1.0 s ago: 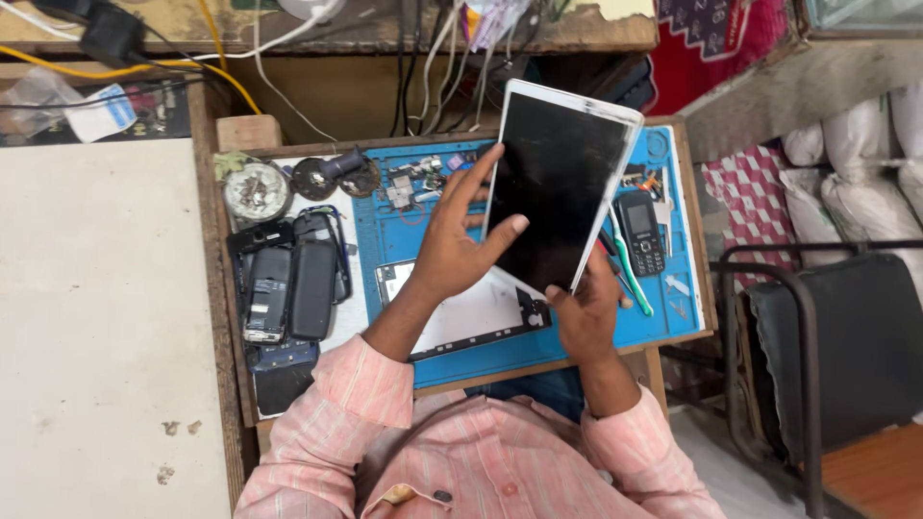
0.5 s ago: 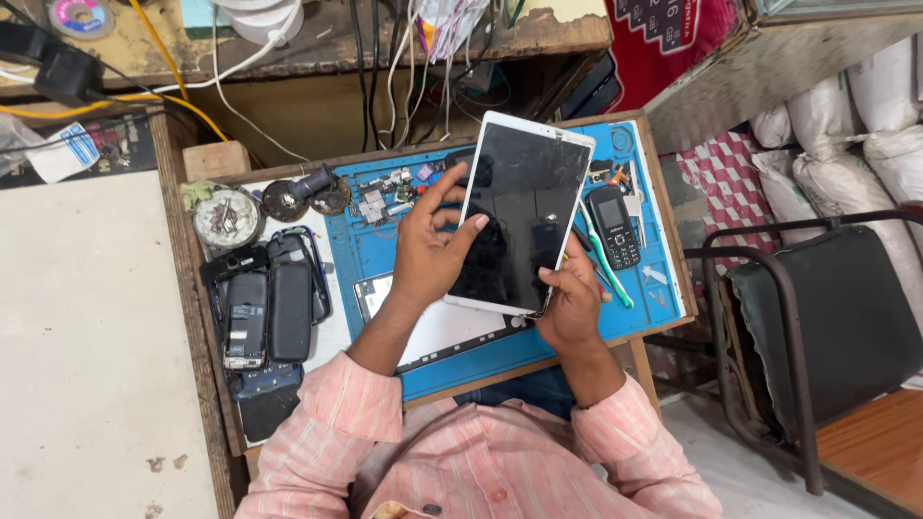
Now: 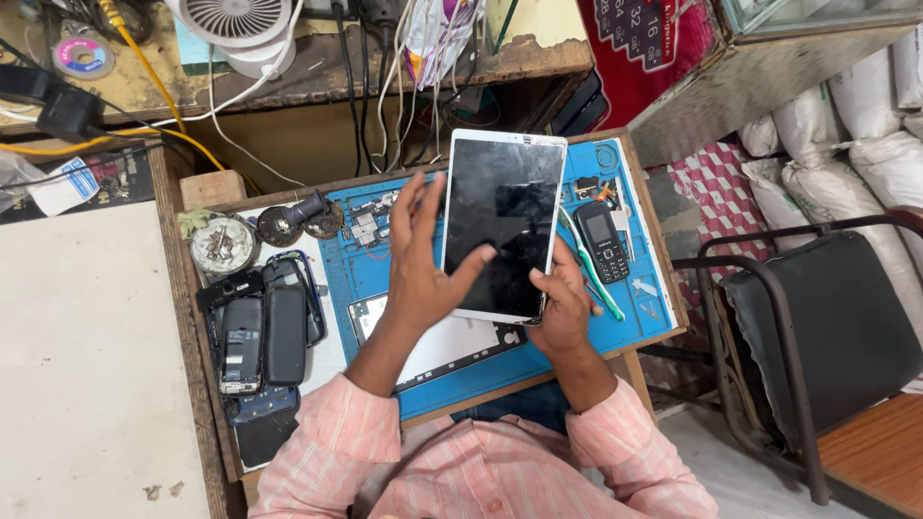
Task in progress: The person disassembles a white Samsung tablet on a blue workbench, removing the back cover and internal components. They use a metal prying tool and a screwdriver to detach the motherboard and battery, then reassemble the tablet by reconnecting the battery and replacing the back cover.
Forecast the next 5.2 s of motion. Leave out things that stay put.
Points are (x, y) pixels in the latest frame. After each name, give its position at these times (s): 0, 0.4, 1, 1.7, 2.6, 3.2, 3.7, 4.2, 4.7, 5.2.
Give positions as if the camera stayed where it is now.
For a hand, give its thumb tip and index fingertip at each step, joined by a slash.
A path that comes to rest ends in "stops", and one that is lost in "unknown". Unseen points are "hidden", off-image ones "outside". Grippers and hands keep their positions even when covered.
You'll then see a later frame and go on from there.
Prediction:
white Samsung tablet: (500, 226) (502, 228) (466, 225) (459, 248) (459, 233) (460, 237) (485, 227) (519, 221) (484, 227) (432, 236)
left hand: (487, 255)/(441, 182) (513, 285)/(475, 193) (479, 267)/(452, 193) (460, 291)/(463, 198) (462, 278)/(451, 194) (462, 281)/(455, 198) (472, 281)/(444, 189) (510, 300)/(457, 184) (492, 296)/(451, 192) (387, 246)/(462, 203)
right hand: (535, 279)/(525, 230) (532, 273)/(526, 224) (458, 319)/(484, 241) (456, 346)/(480, 227) (467, 328)/(489, 227) (468, 328)/(487, 230) (484, 325)/(496, 230) (503, 331)/(501, 229) (477, 340)/(473, 240) (482, 304)/(490, 233)

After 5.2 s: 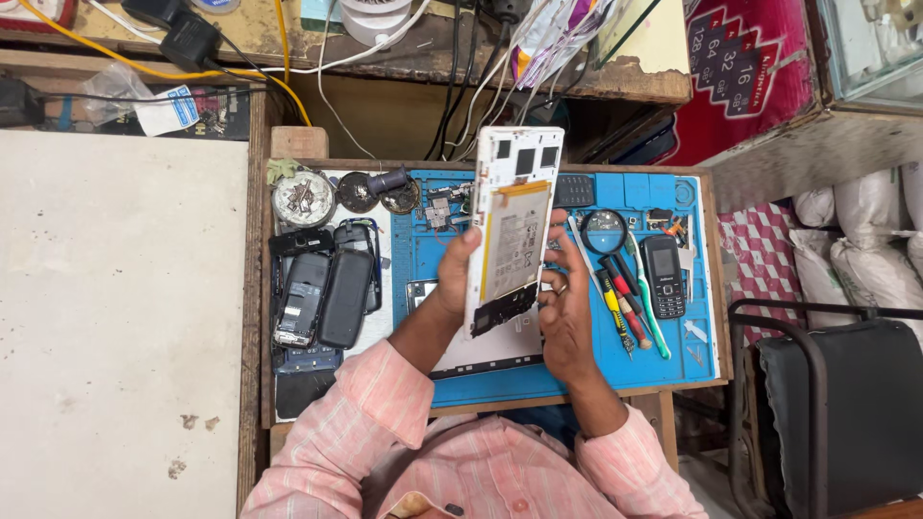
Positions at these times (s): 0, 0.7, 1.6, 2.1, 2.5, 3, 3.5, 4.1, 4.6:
white Samsung tablet: (512, 228) (498, 224) (528, 242) (537, 249) (533, 258) (523, 254) (514, 254) (515, 247) (515, 240)
left hand: (470, 226)/(549, 204) (419, 206)/(532, 191) (495, 246)/(555, 202) (520, 272)/(554, 210) (526, 246)/(558, 219) (517, 237)/(550, 210) (494, 234)/(547, 200) (481, 223)/(537, 195) (484, 213)/(530, 198)
right hand: (548, 310)/(563, 240) (589, 290)/(605, 236) (581, 241)/(585, 203) (575, 248)/(580, 211) (721, 164)/(749, 127) outside (581, 224)/(582, 212) (566, 240)/(564, 226) (562, 241)/(564, 222)

